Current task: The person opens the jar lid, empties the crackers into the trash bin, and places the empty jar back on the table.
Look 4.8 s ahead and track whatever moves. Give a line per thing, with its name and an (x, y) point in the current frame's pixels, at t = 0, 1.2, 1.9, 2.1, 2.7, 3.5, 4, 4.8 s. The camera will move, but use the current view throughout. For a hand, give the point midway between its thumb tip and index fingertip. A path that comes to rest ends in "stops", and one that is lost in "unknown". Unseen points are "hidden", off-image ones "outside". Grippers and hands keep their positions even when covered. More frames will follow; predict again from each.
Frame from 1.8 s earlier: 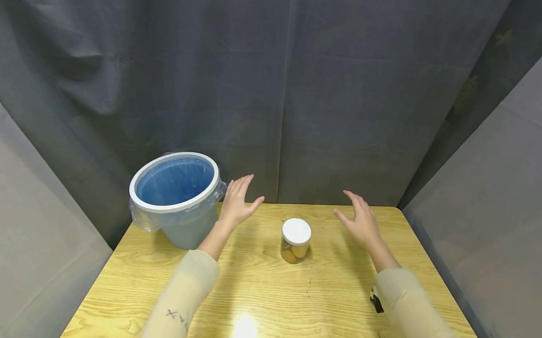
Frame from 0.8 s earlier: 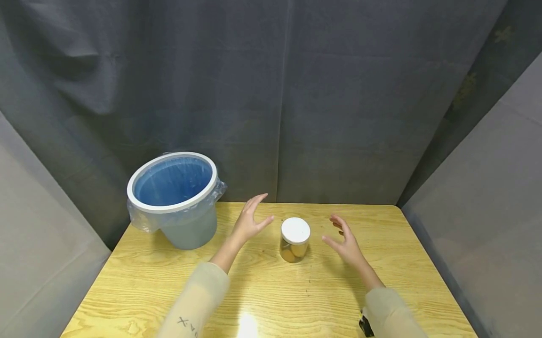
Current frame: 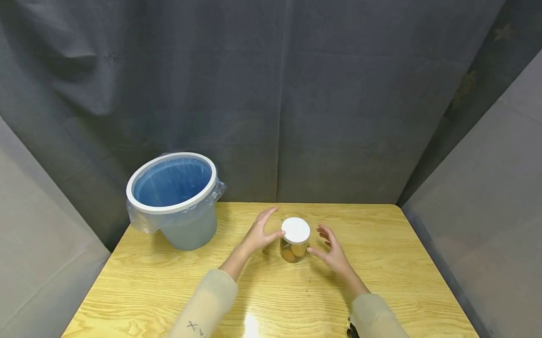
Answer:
left hand: (290, 218) (298, 227) (300, 228) (300, 228) (301, 228) stops
right hand: (321, 235) (310, 238) unknown

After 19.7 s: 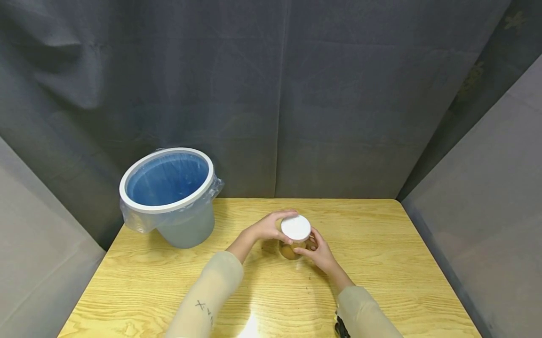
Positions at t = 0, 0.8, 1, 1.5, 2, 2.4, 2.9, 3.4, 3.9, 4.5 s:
white round jar lid: (296, 227) (295, 227) (295, 227) (295, 226) (296, 225) (299, 222) (294, 219) (287, 218) (278, 219) (266, 222)
left hand: (302, 226) (304, 228) (304, 228) (304, 228) (306, 226) (308, 223) (303, 220) (296, 220) (288, 221) (277, 223)

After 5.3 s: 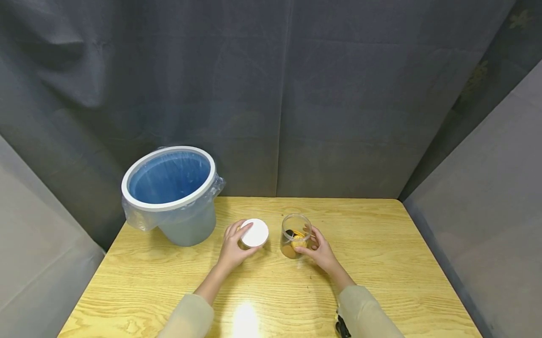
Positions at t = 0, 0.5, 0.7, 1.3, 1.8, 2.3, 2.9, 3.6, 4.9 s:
white round jar lid: (254, 233) (246, 240) (242, 243) (235, 249) (232, 255) (229, 258) (226, 260) stops
left hand: (265, 234) (257, 241) (254, 244) (247, 251) (244, 255) (241, 257) (238, 259) (238, 260) (235, 256)

